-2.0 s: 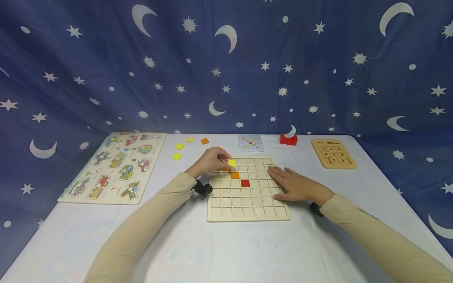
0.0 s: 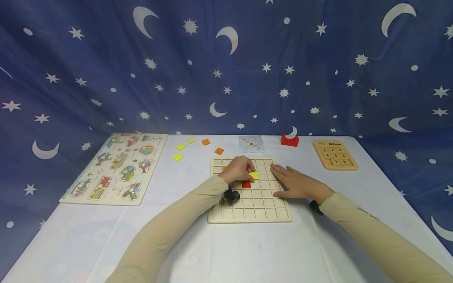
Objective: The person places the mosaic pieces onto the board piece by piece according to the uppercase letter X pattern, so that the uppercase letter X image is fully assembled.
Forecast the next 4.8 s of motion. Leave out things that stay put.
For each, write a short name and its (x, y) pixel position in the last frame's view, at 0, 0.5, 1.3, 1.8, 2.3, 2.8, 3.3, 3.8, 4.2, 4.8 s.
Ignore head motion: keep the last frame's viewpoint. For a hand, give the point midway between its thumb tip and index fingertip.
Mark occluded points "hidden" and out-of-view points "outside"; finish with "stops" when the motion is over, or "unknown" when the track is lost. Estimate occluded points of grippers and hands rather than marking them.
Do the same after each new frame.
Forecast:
yellow square tile: (178, 157) (178, 157) (178, 157) (178, 157) (178, 157) (179, 157) (190, 159) (198, 162) stops
left hand: (254, 177) (253, 177) (220, 154) (190, 149) (183, 151) (182, 155) (194, 158) (201, 160) (197, 163) (198, 164)

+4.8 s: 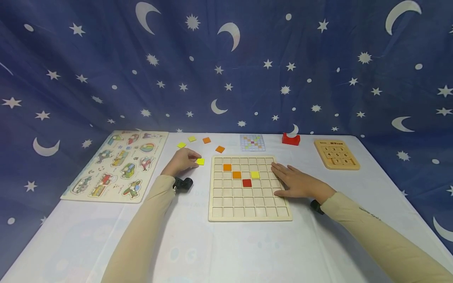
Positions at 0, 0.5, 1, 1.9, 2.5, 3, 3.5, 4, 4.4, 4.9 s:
yellow square tile: (200, 161) (206, 159) (220, 152) (256, 161) (262, 166) stops
left hand: (199, 162) (204, 160) (218, 153) (255, 163) (260, 167) (262, 168) (261, 168) (260, 167) (252, 163) (233, 152)

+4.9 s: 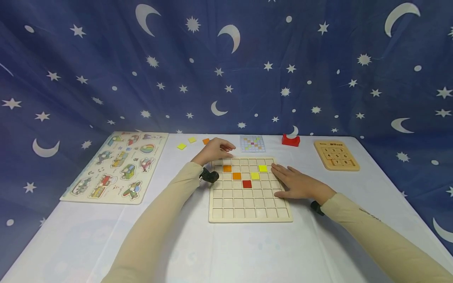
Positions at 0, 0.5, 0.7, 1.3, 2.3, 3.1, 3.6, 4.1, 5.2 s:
orange square tile: (220, 150) (220, 150) (220, 150) (220, 150) (208, 153) (207, 155) (207, 155) (207, 153) (226, 165)
left hand: (233, 153) (218, 146) (218, 146) (219, 151) (207, 153) (205, 155) (205, 156) (206, 154) (225, 167)

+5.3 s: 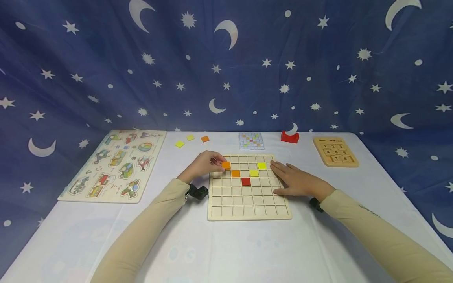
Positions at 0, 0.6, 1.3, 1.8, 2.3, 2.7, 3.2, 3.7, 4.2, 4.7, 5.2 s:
orange square tile: (226, 165) (247, 181) (257, 189) stops
left hand: (225, 167) (246, 183) (255, 190) (252, 191) (252, 190) (252, 189) (250, 183) (232, 157) (208, 138) (205, 139) (205, 141)

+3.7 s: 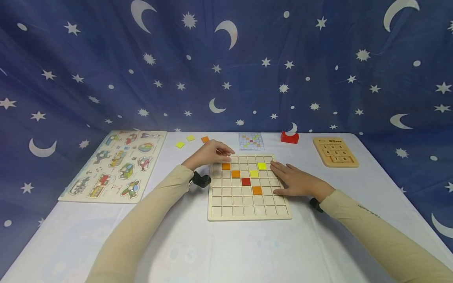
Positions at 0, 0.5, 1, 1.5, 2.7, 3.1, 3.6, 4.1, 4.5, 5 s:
orange square tile: (205, 139) (205, 139) (206, 139) (207, 141) (206, 147) stops
left hand: (232, 157) (208, 138) (205, 139) (205, 141) (205, 147) stops

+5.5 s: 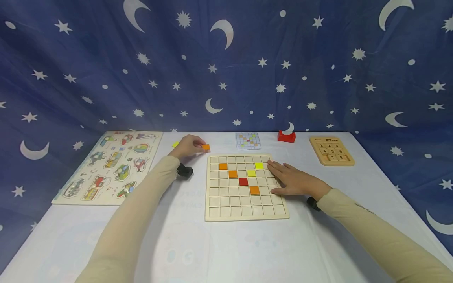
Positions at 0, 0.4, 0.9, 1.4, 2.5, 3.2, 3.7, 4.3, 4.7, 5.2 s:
orange square tile: (206, 147) (220, 150) (237, 162) (252, 179) (265, 198) stops
left hand: (205, 149) (219, 151) (236, 164) (250, 180) (262, 199) (263, 200) (261, 198) (246, 178) (218, 147) (184, 133)

